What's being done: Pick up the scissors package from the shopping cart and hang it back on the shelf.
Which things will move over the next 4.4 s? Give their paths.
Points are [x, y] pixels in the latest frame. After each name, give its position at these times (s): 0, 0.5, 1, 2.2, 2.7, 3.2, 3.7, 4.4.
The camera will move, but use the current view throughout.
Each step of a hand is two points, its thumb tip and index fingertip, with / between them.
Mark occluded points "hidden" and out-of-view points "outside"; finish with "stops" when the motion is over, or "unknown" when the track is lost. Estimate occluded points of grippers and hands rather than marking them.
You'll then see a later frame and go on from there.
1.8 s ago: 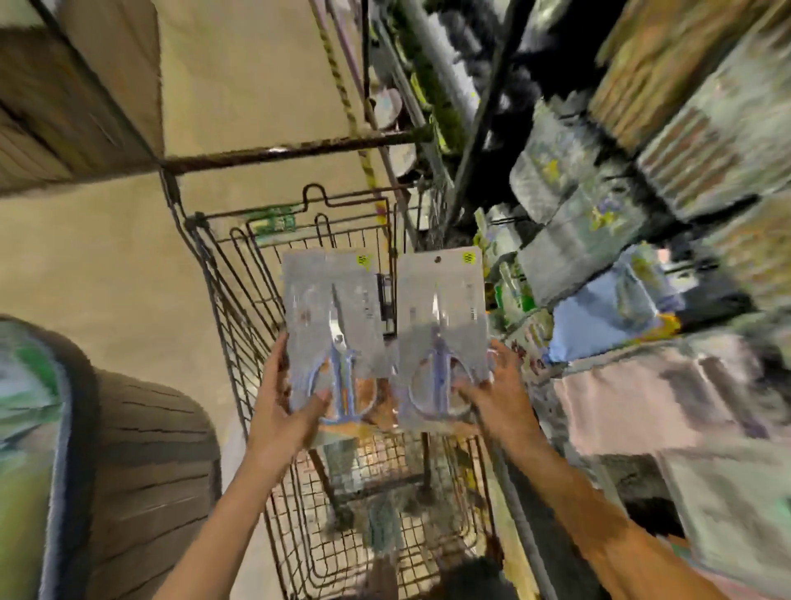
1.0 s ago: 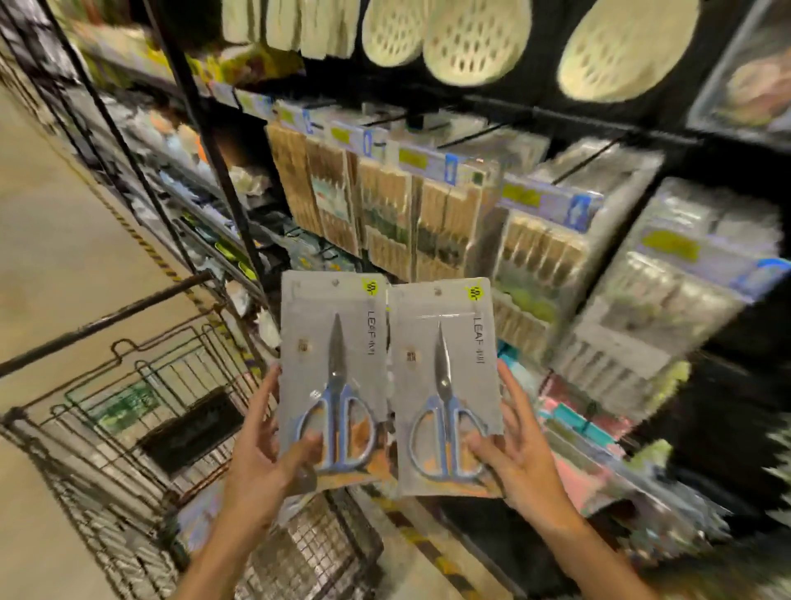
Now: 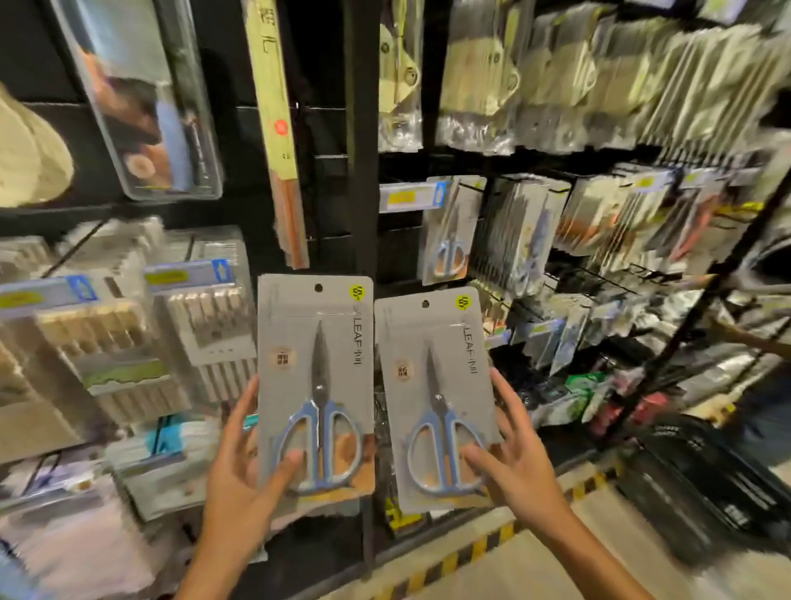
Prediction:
blue-handled scissors in grey pack: [438, 398] [570, 370] [624, 319] [529, 257] [517, 253] [515, 253] [503, 253] [482, 230]
blue-handled scissors in grey pack: [316, 391] [406, 350] [422, 324] [353, 310] [343, 303] [345, 298] [347, 296] [340, 283]
left hand: [307, 451]/[264, 379] [472, 395]/[426, 329] [539, 346]/[512, 289] [498, 286]/[473, 243] [507, 274]/[454, 241] [487, 285]/[456, 239] [488, 282]/[455, 237] [485, 272]/[454, 223]
right hand: [469, 443]/[495, 374] [599, 412]/[632, 351] [647, 353]/[676, 301] [546, 275]/[551, 235] [534, 272]/[543, 231] [532, 274]/[543, 231] [519, 272]/[528, 233] [495, 255]/[509, 218]

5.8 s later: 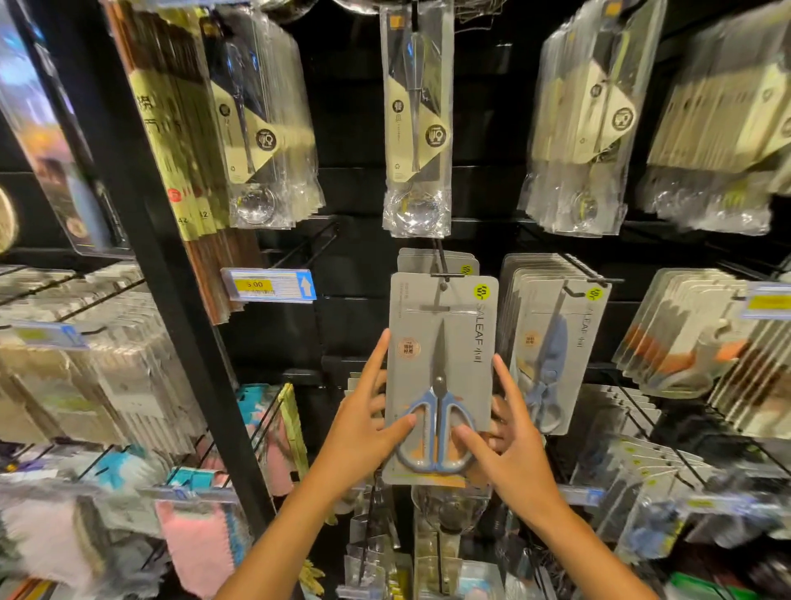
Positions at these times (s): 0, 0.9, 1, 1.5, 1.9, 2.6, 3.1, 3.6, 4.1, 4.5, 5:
blue-handled scissors in grey pack: [440, 379] [439, 342] [439, 343] [432, 335] stops
left hand: [420, 414]/[384, 333] [433, 387]/[397, 310] [434, 387]/[397, 311] [362, 481]/[357, 424] outside outside outside outside outside outside outside
right hand: [458, 428]/[497, 358] [451, 391]/[488, 320] [449, 391]/[488, 321] [412, 484]/[400, 444] outside/[161, 591] outside outside outside outside outside outside

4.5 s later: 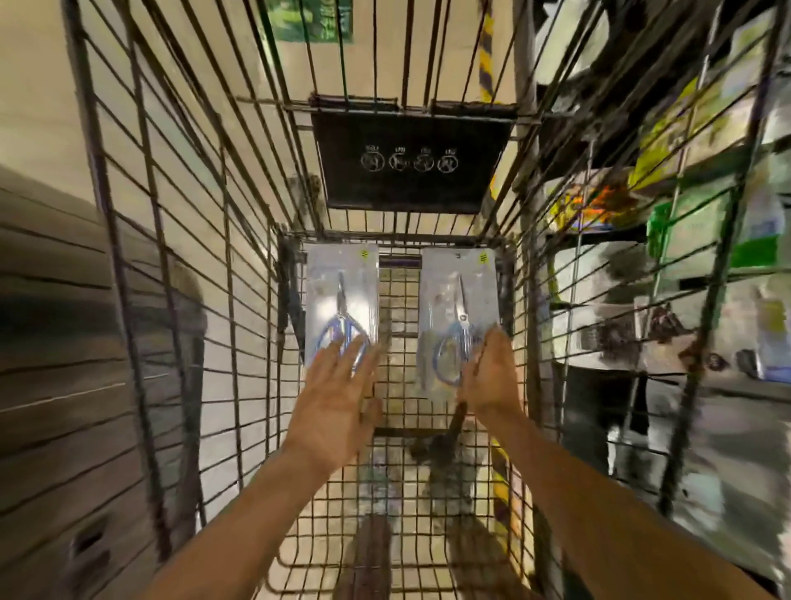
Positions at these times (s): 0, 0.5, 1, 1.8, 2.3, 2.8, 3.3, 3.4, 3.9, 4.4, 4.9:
blue-handled scissors in grey pack: [459, 323] [454, 324] [417, 331] [358, 324] [360, 322] [337, 298] hidden hidden hidden hidden hidden
blue-handled scissors in grey pack: hidden hidden [478, 303] [455, 324] [451, 326] [520, 343] hidden hidden hidden hidden hidden
left hand: [377, 396]/[376, 343] [377, 386]/[376, 340] [390, 381]/[374, 317] [357, 365]/[318, 301] [350, 365]/[315, 298] [294, 423]/[225, 263] unknown
right hand: [466, 362]/[481, 336] [445, 362]/[487, 320] [437, 368]/[460, 333] [446, 363]/[478, 326] [447, 364]/[484, 313] [534, 407]/[592, 323] unknown

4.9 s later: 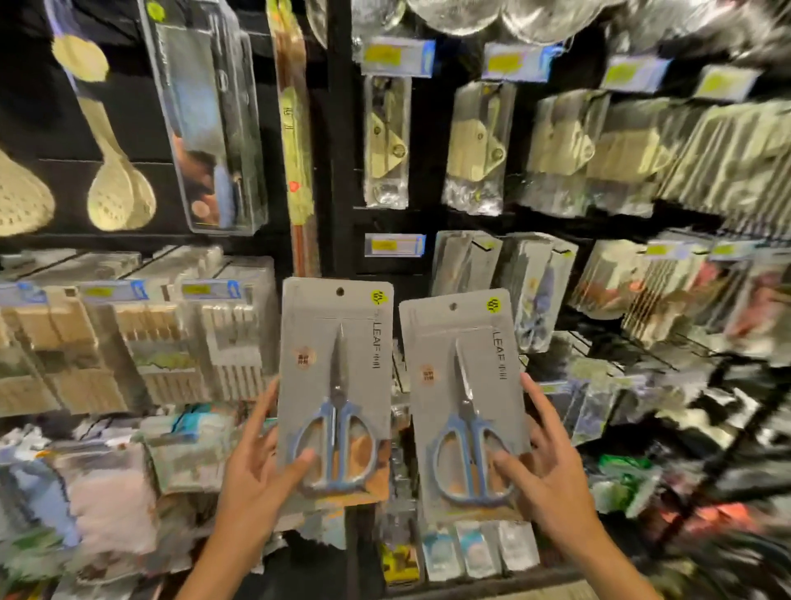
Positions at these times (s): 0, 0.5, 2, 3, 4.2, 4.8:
blue-handled scissors in grey pack: [336, 392] [423, 363] [395, 314] [394, 305] [464, 328] [463, 324]
blue-handled scissors in grey pack: [465, 406] [578, 369] [499, 312] [477, 281] hidden hidden
left hand: [320, 449]/[282, 380] [475, 403]/[429, 345] [446, 332]/[412, 286] [443, 324]/[411, 278] [486, 339]/[460, 294] [482, 333]/[458, 290]
right hand: [499, 447]/[528, 378] [605, 402]/[629, 346] [517, 333]/[529, 293] [495, 322]/[511, 292] [514, 343]/[525, 302] [513, 336]/[523, 296]

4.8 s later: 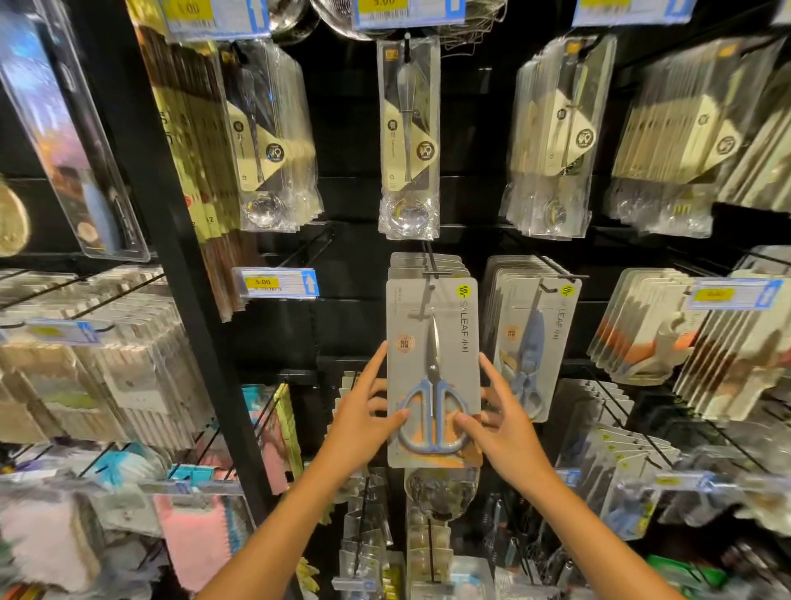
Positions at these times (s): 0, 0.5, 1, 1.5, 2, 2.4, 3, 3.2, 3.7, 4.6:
blue-handled scissors in grey pack: [433, 372] [431, 349] [422, 337] stops
left hand: [410, 409]/[383, 343] [414, 396]/[389, 332] [351, 466]/[358, 410] outside outside outside outside outside outside outside
right hand: [459, 416]/[481, 356] [449, 401]/[474, 337] [429, 462]/[417, 423] outside/[211, 578] outside outside outside outside outside outside

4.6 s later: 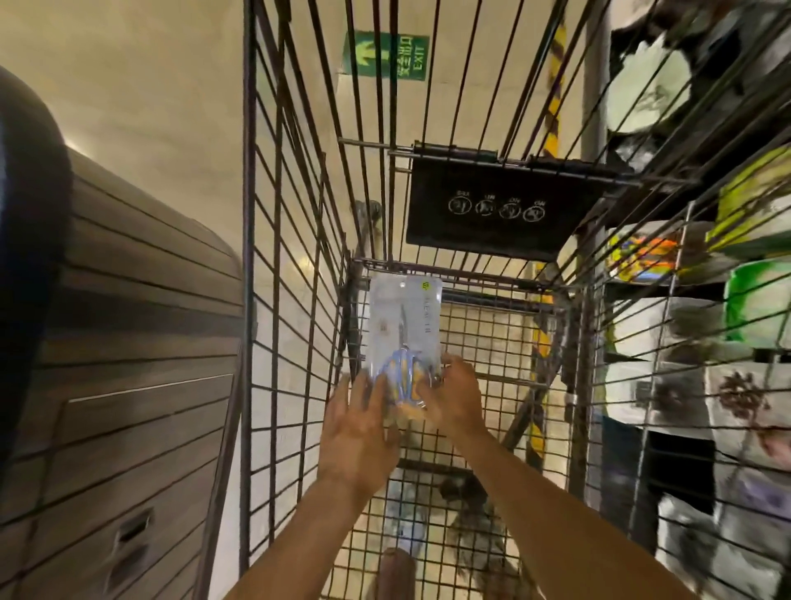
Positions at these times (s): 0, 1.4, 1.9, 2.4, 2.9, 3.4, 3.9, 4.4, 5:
small blue scissors in grey pack: [405, 344] [517, 389] outside hidden hidden hidden hidden hidden hidden
small blue scissors in grey pack: hidden [413, 348] outside hidden hidden hidden hidden hidden hidden
left hand: [395, 427]/[380, 377] [397, 394]/[390, 363] outside/[405, 535] unknown
right hand: [416, 379]/[433, 362] [527, 439]/[550, 402] outside unknown

